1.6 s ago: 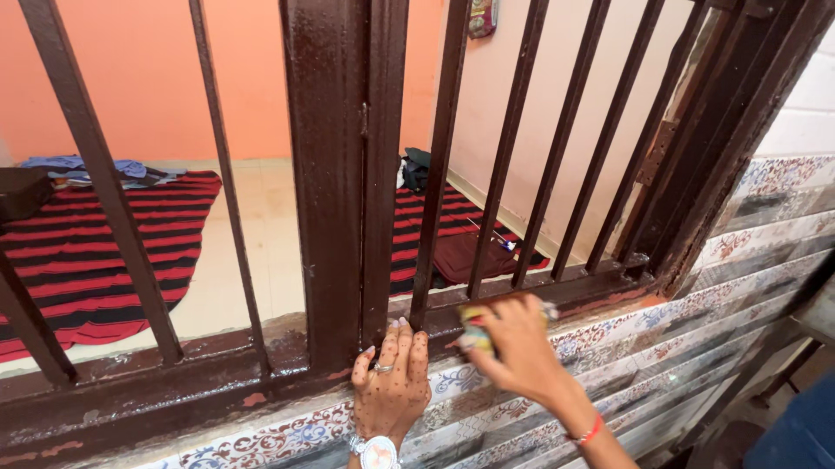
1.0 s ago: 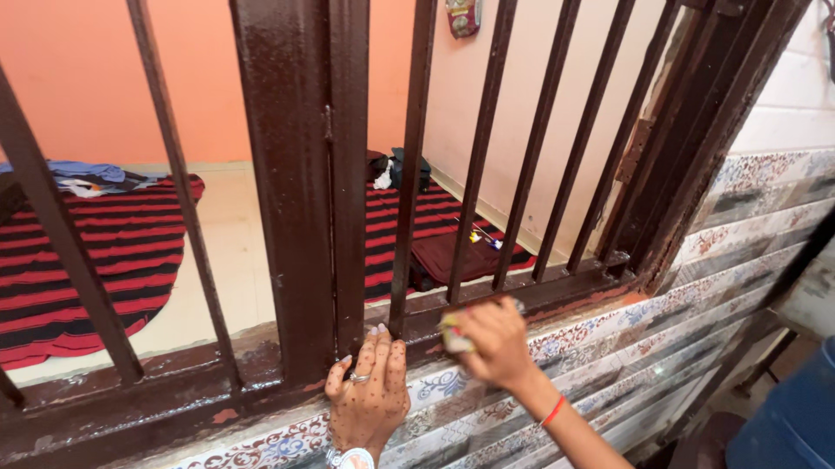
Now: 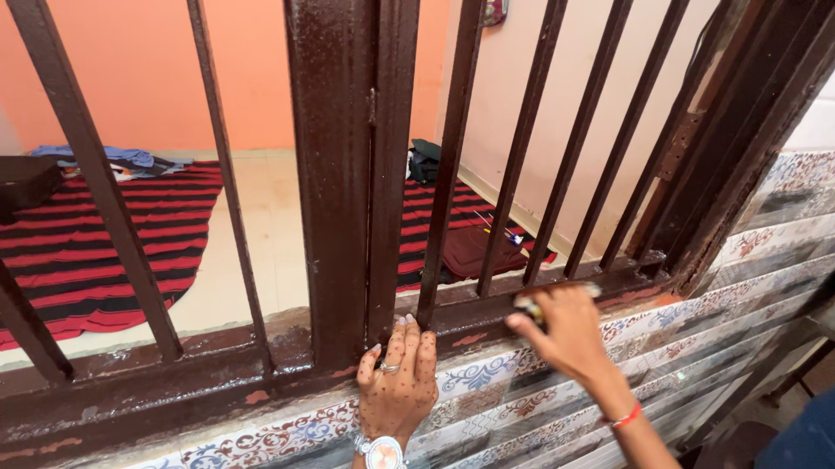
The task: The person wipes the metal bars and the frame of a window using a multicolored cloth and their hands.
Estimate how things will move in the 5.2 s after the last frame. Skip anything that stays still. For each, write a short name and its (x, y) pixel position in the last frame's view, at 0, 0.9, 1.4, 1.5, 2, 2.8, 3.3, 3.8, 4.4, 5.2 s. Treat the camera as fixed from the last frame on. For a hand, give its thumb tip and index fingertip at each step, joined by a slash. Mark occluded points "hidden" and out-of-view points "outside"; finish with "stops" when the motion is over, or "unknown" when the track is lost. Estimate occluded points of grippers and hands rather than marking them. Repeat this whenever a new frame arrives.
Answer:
multicolored cloth: (538, 306) (468, 348) (599, 289) (595, 290) (575, 295) (536, 304) (496, 323) (470, 324) (525, 311) (517, 318)
right hand: (513, 319)/(534, 316) (456, 369)/(449, 318) (594, 290)/(602, 295) (602, 277)/(619, 298) (611, 282)/(610, 289) (500, 313)/(506, 304) (437, 344)/(439, 319) (459, 344)/(465, 316) (488, 334)/(514, 299) (466, 346)/(506, 306)

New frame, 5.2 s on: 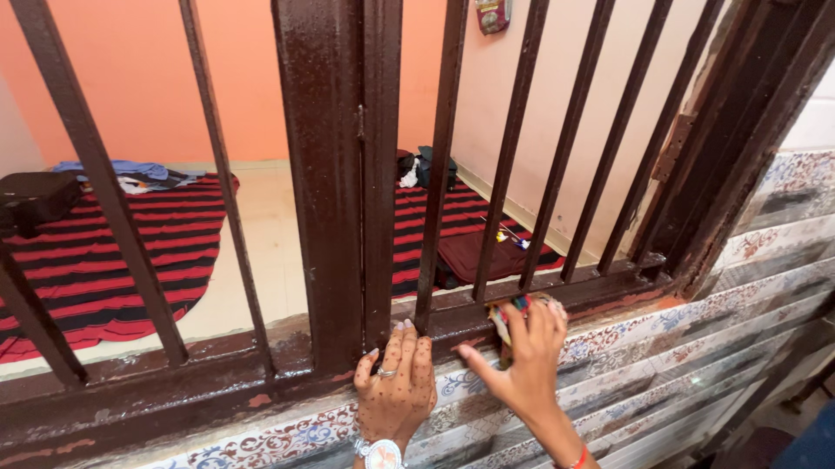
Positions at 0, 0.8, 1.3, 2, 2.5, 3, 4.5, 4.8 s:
multicolored cloth: (513, 319) (539, 217) (480, 253) (576, 127) (527, 299) (623, 119) (605, 249) (587, 286)
right hand: (463, 348)/(501, 307) (555, 192)/(568, 180) (488, 258)/(468, 245) (589, 111)/(583, 101) (543, 306)/(536, 299) (634, 105)/(640, 71) (606, 249)/(616, 244) (597, 282)/(590, 273)

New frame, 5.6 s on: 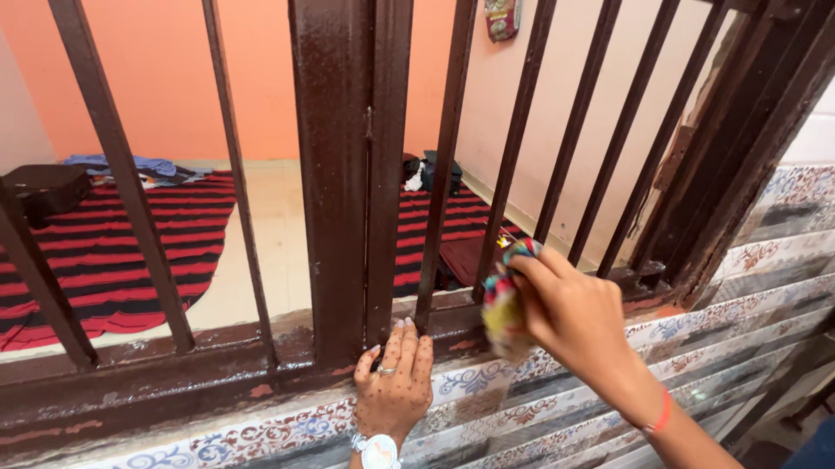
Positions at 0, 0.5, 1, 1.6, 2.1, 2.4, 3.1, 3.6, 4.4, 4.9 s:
multicolored cloth: (506, 300) (445, 335) (483, 357) (440, 351) (582, 309) (604, 300) (447, 338) (521, 193) (494, 221) (474, 271)
right hand: (520, 291)/(518, 278) (457, 325)/(449, 296) (500, 345)/(496, 319) (432, 395)/(440, 320) (562, 320)/(582, 295) (594, 304)/(610, 288) (457, 355)/(451, 329) (536, 195)/(553, 174) (510, 161)/(497, 189) (487, 213)/(477, 240)

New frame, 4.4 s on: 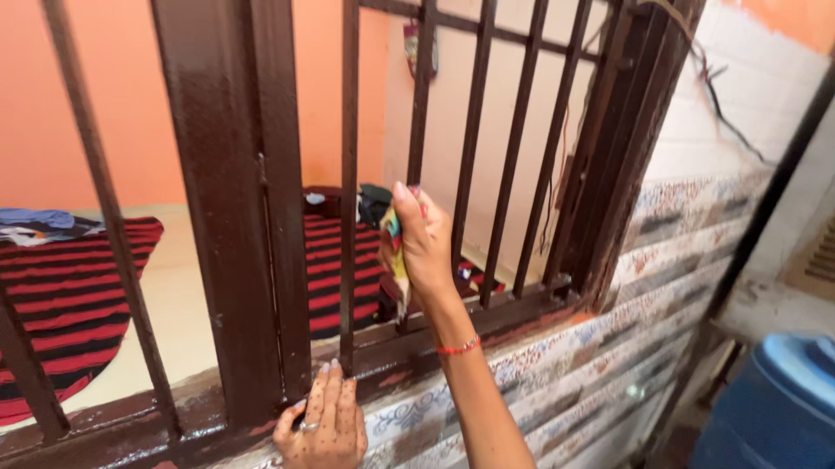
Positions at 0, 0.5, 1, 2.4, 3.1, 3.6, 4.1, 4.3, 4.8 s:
multicolored cloth: (395, 248) (383, 298) (378, 349) (425, 367) (348, 378) (385, 360) (498, 317) (497, 317) (388, 368)
right hand: (403, 191)/(396, 217) (389, 241)/(384, 267) (385, 326)/(396, 299) (437, 361)/(441, 331) (367, 390)/(352, 368) (408, 376)/(395, 351) (507, 328)/(503, 311) (504, 330)/(500, 317) (373, 380)/(387, 354)

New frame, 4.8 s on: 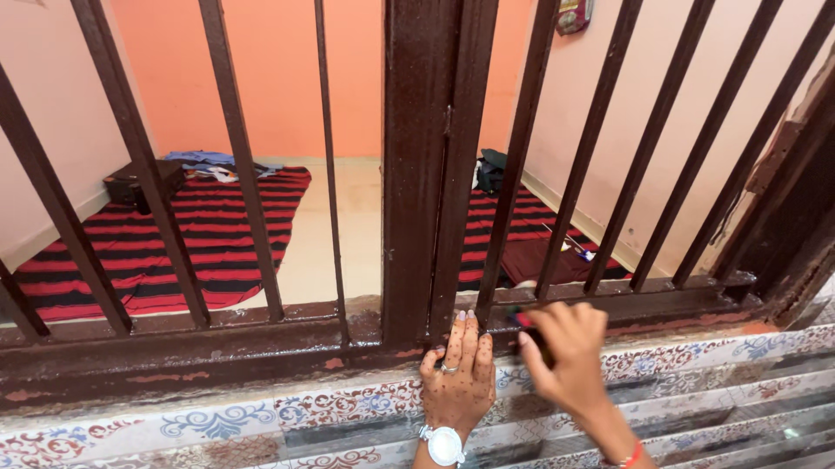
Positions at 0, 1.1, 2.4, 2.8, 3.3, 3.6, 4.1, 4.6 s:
multicolored cloth: (528, 331) (597, 260) (550, 238) (649, 118) (654, 127) (622, 198) (607, 229) (671, 61)
right hand: (513, 339)/(528, 317) (629, 218)/(633, 219) (559, 228)/(549, 227) (716, 24)/(681, 50) (656, 114)/(635, 157) (619, 192)/(603, 224) (605, 225)/(591, 246) (670, 53)/(661, 60)

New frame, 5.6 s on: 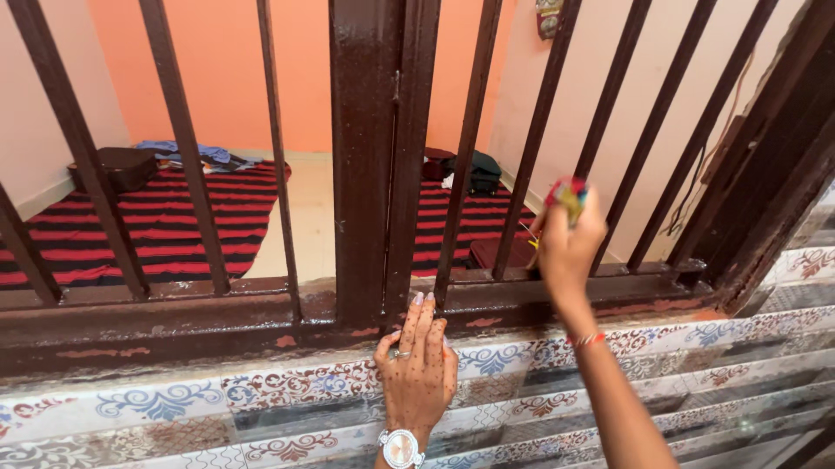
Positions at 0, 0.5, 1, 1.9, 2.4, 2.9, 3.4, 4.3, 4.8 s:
multicolored cloth: (565, 199) (558, 38) (545, 51) (493, 229) (521, 143) (548, 71) (510, 161) (523, 219) (576, 42)
left hand: (444, 343)/(440, 320) (447, 348)/(440, 322) (446, 347)/(439, 321) (443, 344)/(439, 320) (451, 347)/(443, 325) (450, 348)/(444, 325) (447, 349)/(439, 321) (522, 243)/(523, 210) (536, 59)/(531, 11)
right hand: (561, 193)/(552, 196) (554, 34)/(620, 4) (542, 55)/outside (491, 235)/(507, 189) (531, 167)/(550, 118) (553, 20)/(549, 27) (504, 156)/(508, 122) (535, 224)/(509, 174) (531, 219)/(534, 165)

